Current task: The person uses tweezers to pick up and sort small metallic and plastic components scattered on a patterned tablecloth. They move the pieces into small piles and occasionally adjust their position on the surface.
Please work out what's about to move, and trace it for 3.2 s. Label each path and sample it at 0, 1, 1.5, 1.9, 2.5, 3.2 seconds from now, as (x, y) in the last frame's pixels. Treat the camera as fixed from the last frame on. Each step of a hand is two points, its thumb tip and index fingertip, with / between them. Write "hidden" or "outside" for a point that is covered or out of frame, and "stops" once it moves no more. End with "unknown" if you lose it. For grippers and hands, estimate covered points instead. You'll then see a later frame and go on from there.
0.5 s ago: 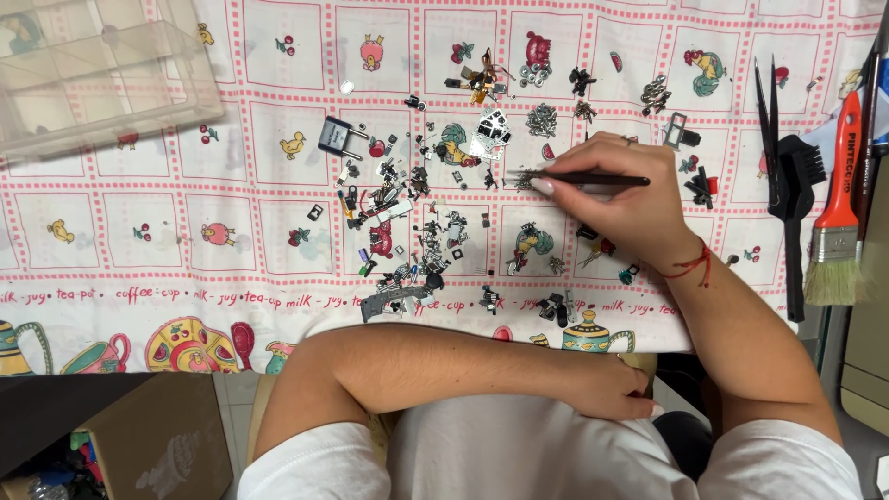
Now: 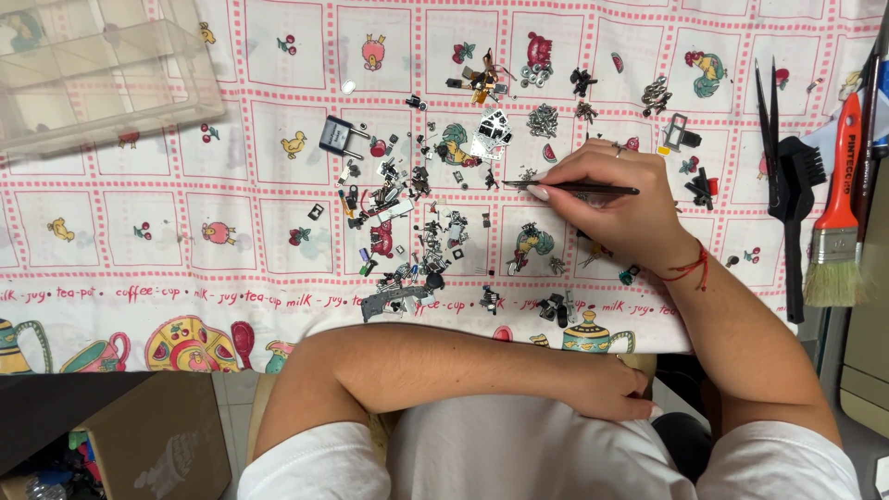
black tweezers: (572, 187) (691, 130) (688, 128) (698, 123) (695, 120) (703, 116)
right hand: (536, 191)/(546, 185) (640, 123)/(655, 123) (639, 126)/(653, 124) (649, 117)/(665, 118) (648, 115)/(660, 113) (652, 109)/(670, 111)

